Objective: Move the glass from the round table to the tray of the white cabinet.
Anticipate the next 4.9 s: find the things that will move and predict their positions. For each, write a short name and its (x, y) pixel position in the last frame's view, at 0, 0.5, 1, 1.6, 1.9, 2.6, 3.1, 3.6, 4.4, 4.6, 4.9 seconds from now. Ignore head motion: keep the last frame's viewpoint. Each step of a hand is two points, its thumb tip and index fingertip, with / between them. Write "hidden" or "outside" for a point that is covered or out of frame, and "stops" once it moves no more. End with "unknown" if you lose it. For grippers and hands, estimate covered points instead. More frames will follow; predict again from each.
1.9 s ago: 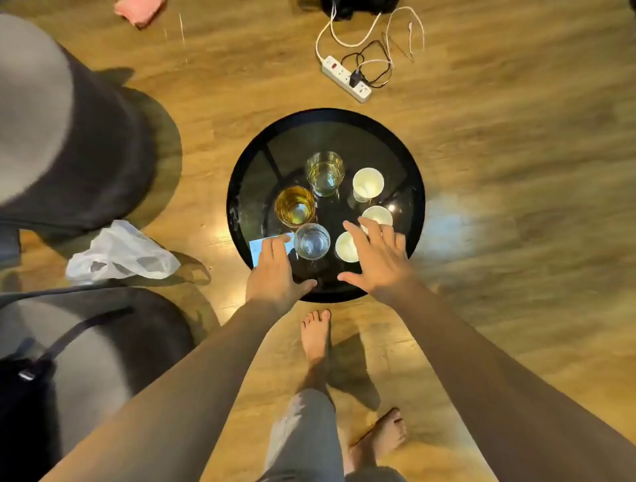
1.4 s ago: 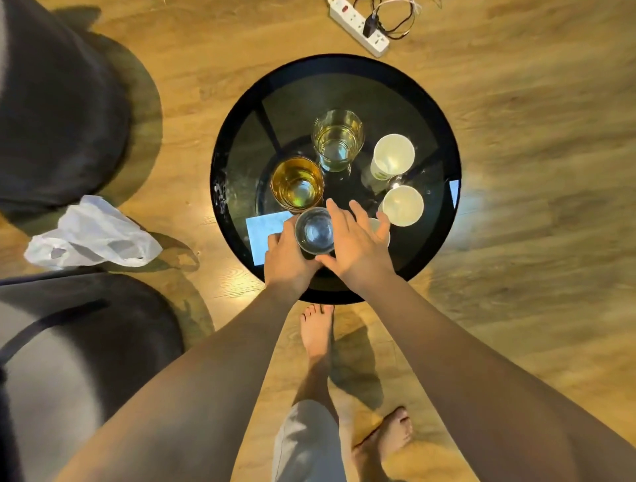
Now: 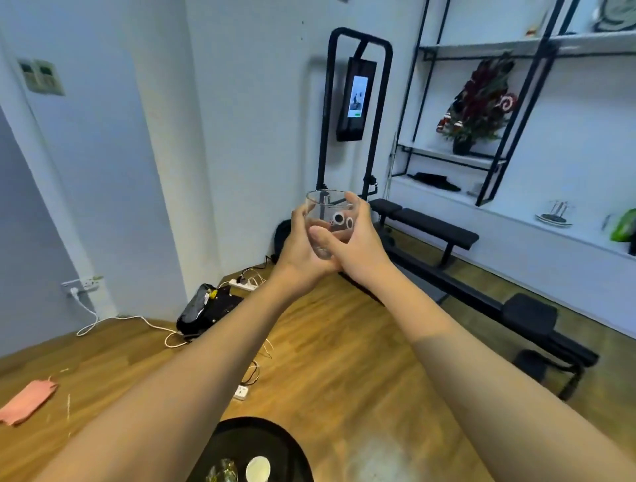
clear glass with cartoon eyes: (331, 223) (490, 238) outside outside outside outside outside outside (621, 186) (607, 190) (586, 193)
left hand: (352, 257)/(318, 199) (507, 276)/(473, 207) outside outside outside outside outside outside (626, 193)/(616, 184) (614, 196)/(604, 190) (590, 197)/(582, 189)
right hand: (313, 230)/(345, 194) (476, 233)/(503, 210) outside outside outside outside outside outside (627, 186)/(626, 186) (612, 188)/(609, 187) (590, 189)/(588, 190)

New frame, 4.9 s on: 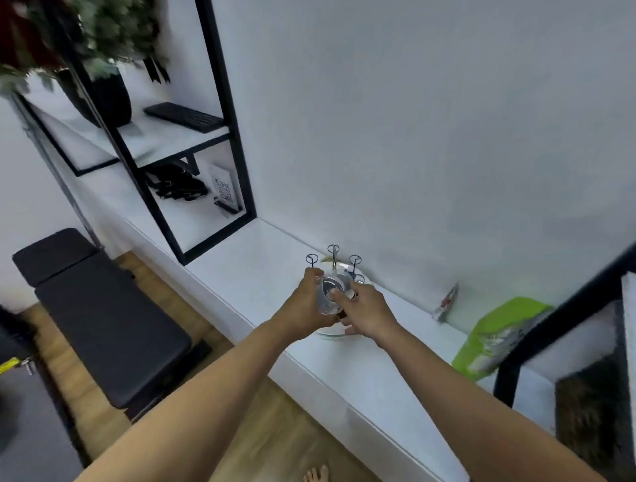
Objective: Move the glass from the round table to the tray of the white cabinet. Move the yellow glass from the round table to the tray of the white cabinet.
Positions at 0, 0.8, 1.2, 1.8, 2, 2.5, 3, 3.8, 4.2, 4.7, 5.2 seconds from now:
left hand: (341, 318)/(323, 279) (344, 306)/(335, 282) (341, 309)/(328, 275) (313, 149)/(303, 96) (293, 123)/(280, 57) (165, 226)/(107, 177) unknown
right hand: (333, 290)/(333, 288) (345, 291)/(345, 299) (343, 293)/(344, 302) (322, 146)/(336, 119) (304, 121)/(318, 86) (176, 217)/(174, 179) unknown

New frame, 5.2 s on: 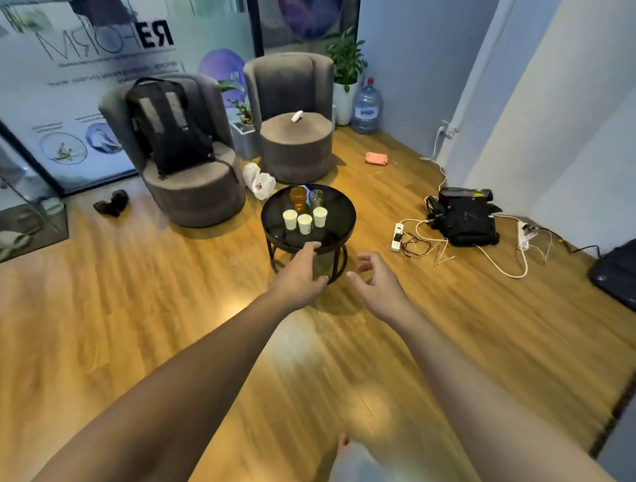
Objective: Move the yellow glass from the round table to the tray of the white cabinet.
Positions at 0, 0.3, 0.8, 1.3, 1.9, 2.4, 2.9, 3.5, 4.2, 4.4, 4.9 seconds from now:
pale yellow glass: (316, 199) (316, 199) (316, 199) (316, 199) (319, 193) (375, 105) (508, 37) (614, 84) hidden hidden hidden
left hand: (326, 277)/(321, 242) (323, 229)/(317, 205) (317, 187)/(310, 182) (306, 199)/(307, 198) (314, 201)/(316, 195) (375, 121)/(375, 108) (498, 62)/(508, 37) (584, 114)/(635, 76) unknown
right hand: (348, 270)/(356, 254) (337, 212)/(344, 203) (330, 179)/(337, 173) (316, 189)/(326, 182) (313, 198)/(327, 188) (363, 99)/(388, 95) (480, 40)/(523, 26) (574, 77)/outside unknown

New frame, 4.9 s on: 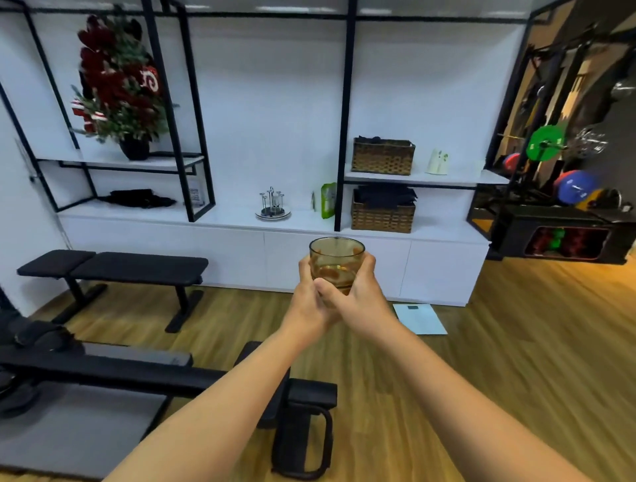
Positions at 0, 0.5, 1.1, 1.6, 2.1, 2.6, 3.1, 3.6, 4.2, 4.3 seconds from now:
pale yellow glass: (336, 263) (368, 206) (377, 175) (337, 168) (293, 172) (266, 179) (263, 182) (263, 188) (266, 198) (267, 199)
left hand: (347, 305)/(329, 258) (379, 225)/(359, 204) (387, 188)/(371, 172) (346, 178)/(331, 165) (299, 178)/(288, 173) (269, 182)/(262, 176) (267, 184)/(261, 179) (266, 190)/(264, 185) (266, 199)/(265, 196) (267, 200)/(266, 197)
right hand: (316, 281)/(346, 253) (358, 214)/(374, 198) (375, 182)/(380, 169) (334, 173)/(338, 166) (291, 170)/(291, 176) (268, 175)/(271, 181) (264, 178)/(264, 181) (265, 183)/(263, 185) (266, 193)/(265, 196) (266, 193)/(265, 197)

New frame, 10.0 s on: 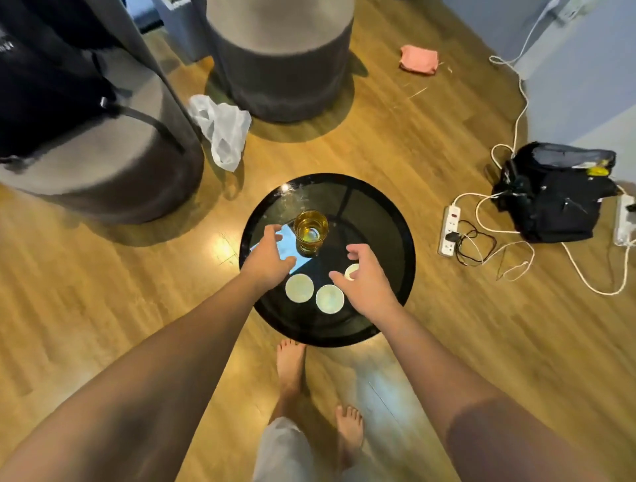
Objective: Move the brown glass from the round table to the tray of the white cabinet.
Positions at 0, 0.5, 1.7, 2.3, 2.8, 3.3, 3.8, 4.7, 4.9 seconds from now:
left hand: (294, 258)/(278, 227) (310, 250)/(300, 217) unknown
right hand: (329, 271)/(346, 246) (303, 247)/(328, 213) unknown

